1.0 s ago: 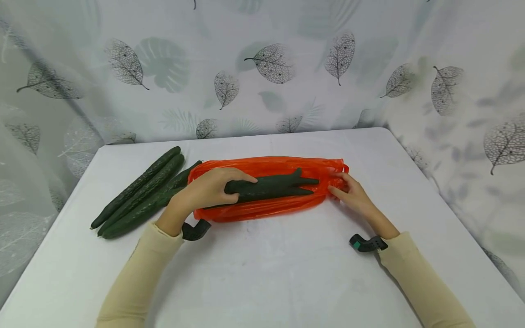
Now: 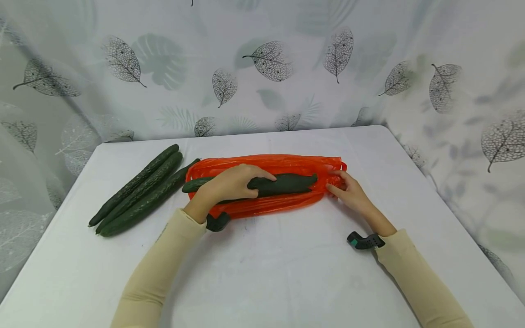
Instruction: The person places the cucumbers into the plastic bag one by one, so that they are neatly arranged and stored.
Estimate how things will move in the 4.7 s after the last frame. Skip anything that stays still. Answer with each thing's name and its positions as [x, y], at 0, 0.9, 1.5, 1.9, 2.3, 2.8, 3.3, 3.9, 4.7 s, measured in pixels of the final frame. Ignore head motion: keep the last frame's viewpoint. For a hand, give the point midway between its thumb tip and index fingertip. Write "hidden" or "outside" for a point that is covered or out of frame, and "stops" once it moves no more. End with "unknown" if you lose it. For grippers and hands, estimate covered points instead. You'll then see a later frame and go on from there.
green cucumber with a curved tip: [253, 184] [264, 178] [263, 170] [262, 168] [261, 167] [260, 168] stops
left hand: [268, 186] [276, 180] [274, 170] [273, 168] [273, 168] [270, 169] [267, 172] [257, 178] [245, 171]

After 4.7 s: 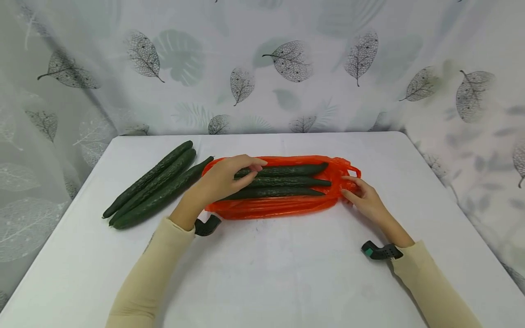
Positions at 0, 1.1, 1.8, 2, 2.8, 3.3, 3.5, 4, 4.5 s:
thick green cucumber with a narrow neck: [165, 196] [165, 196] [165, 196] [165, 196] [165, 193] [165, 193] [163, 191] [166, 186] [170, 181]
left hand: [262, 172] [206, 169] [194, 178] [191, 178] [185, 183] [184, 183] [183, 182] [185, 176] [191, 170]

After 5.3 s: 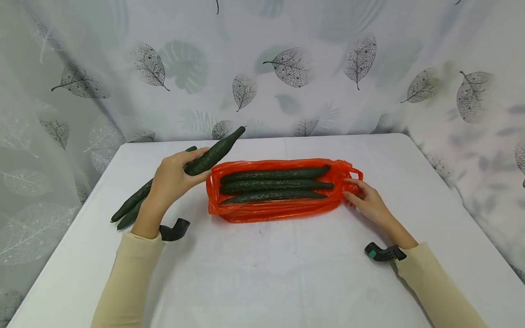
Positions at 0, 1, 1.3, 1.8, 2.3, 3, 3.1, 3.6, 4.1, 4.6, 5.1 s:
thick green cucumber with a narrow neck: [190, 169] [237, 156] [252, 156] [273, 164] [279, 173] [278, 182] [276, 181] [277, 185] stops
left hand: [210, 161] [257, 150] [272, 152] [292, 161] [297, 173] [294, 181] [293, 181] [293, 187] [290, 187] [281, 187] [272, 188]

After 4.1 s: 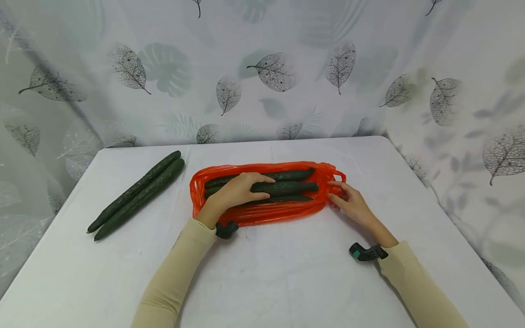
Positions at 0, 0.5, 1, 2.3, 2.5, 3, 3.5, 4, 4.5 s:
left hand: [275, 190] [267, 190] [257, 191] [206, 180] [199, 180] [177, 176] [154, 179] [158, 188] [160, 187]

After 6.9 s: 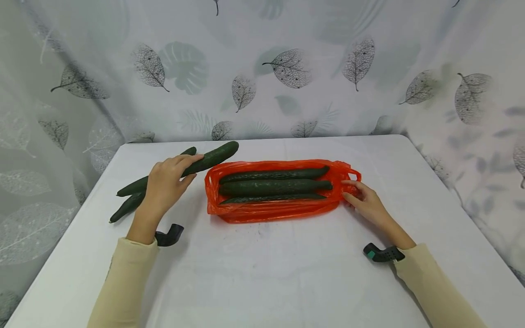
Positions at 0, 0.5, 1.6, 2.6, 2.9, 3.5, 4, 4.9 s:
green cucumber with a rounded end: [179, 171] [195, 169] [236, 171] [263, 174] [268, 172] stops
left hand: [200, 166] [216, 166] [254, 170] [278, 173] [284, 172] [284, 171] [281, 171] [272, 177]

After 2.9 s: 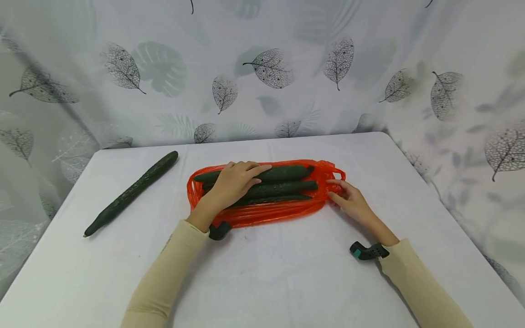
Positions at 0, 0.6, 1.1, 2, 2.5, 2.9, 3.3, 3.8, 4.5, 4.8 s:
left hand: [268, 175] [269, 173] [266, 173] [256, 179] [246, 188] [239, 194] [210, 185] [178, 185] [142, 186] [142, 185]

